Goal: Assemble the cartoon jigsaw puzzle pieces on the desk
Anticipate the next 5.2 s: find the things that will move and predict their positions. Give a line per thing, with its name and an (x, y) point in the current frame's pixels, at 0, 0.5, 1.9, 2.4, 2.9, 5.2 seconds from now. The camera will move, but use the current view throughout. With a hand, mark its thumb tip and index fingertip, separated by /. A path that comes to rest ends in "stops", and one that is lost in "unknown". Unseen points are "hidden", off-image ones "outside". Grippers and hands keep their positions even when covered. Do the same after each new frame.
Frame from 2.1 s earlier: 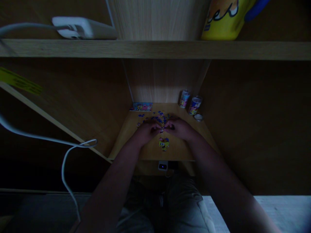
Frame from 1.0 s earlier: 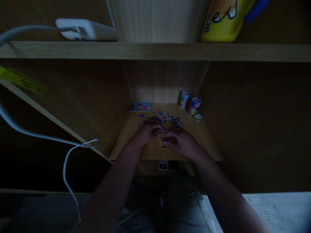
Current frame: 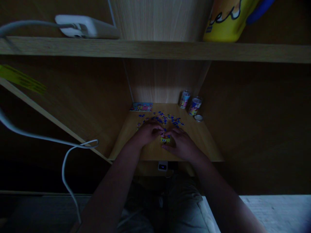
left hand: (163, 131)/(164, 133) (163, 133)/(164, 133) (165, 138)/(164, 133) (156, 122)/(156, 121) (136, 115)/(137, 115) (146, 139)/(148, 138)
right hand: (163, 146)/(164, 138) (163, 145)/(163, 137) (164, 144)/(166, 138) (171, 138)/(170, 139) (173, 137)/(170, 138) unknown

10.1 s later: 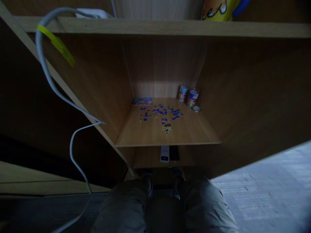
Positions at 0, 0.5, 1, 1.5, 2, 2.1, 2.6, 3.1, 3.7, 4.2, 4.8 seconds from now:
small yellow puzzle piece: (155, 116) (155, 116) (155, 116) (155, 116) (155, 116) hidden hidden hidden (159, 128) (160, 129) (161, 130)

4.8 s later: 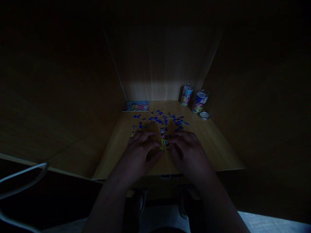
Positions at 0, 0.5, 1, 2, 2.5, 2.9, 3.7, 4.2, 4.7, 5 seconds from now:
small yellow puzzle piece: (132, 135) (132, 135) (132, 135) (132, 135) (132, 135) hidden hidden hidden (150, 145) (152, 144)
left hand: (159, 152)/(160, 149) (160, 152)/(162, 149) (162, 153)/(164, 150) (164, 158)/(172, 152) (165, 158)/(173, 151) (124, 140)/(127, 137) (131, 143)/(135, 144) (145, 145)/(151, 142) (149, 148)/(147, 150) (150, 148)/(150, 146)
right hand: (173, 146)/(168, 143) (171, 147)/(168, 145) (172, 149)/(170, 151) (174, 148)/(173, 149) (173, 149)/(172, 150) (183, 142)/(180, 141) (178, 142)/(177, 147) (177, 143)/(175, 147) (176, 144)/(174, 147) (173, 146)/(172, 147)

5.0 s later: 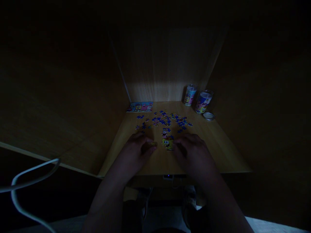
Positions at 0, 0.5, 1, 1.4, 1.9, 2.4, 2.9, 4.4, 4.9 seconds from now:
small yellow puzzle piece: (155, 144) (157, 144) (160, 146) (163, 147) (164, 147) hidden hidden hidden hidden
left hand: (153, 147)/(153, 146) (155, 148)/(154, 146) (157, 149)/(159, 148) (160, 151)/(161, 150) (162, 151)/(164, 149) (162, 150)/(166, 150) (161, 151)/(166, 151) (147, 142)/(154, 139) (139, 143)/(143, 136)
right hand: (176, 146)/(175, 147) (174, 147)/(174, 147) (174, 148)/(174, 148) (174, 148)/(175, 148) (174, 148)/(174, 149) (174, 149)/(174, 148) (175, 149)/(175, 149) (183, 143)/(176, 136) (199, 139)/(194, 135)

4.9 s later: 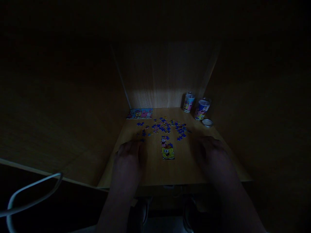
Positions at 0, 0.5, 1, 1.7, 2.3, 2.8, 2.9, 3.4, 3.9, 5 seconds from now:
pink and blue puzzle section: (165, 140) (165, 140) (162, 139) (162, 139) (163, 140) (165, 140) (165, 140) (171, 138) (171, 139) (165, 143)
small pink puzzle piece: (155, 131) (155, 131) (155, 131) (155, 131) (155, 131) (155, 131) (155, 131) (155, 131) hidden (158, 146)
left hand: (139, 152)/(143, 145) (166, 160)/(170, 148) (165, 160)/(169, 148) (165, 160)/(170, 149) (168, 160)/(167, 146) (160, 149)/(160, 135) (161, 150)/(160, 136) (143, 146)/(149, 140) (153, 146)/(154, 143) (153, 146)/(157, 144)
right hand: (199, 146)/(194, 142) (180, 146)/(178, 137) (180, 147)/(176, 141) (181, 147)/(180, 139) (179, 149)/(176, 136) (169, 159)/(160, 151) (171, 157)/(162, 150) (174, 153)/(167, 146) (175, 152)/(169, 145) (173, 157)/(165, 150)

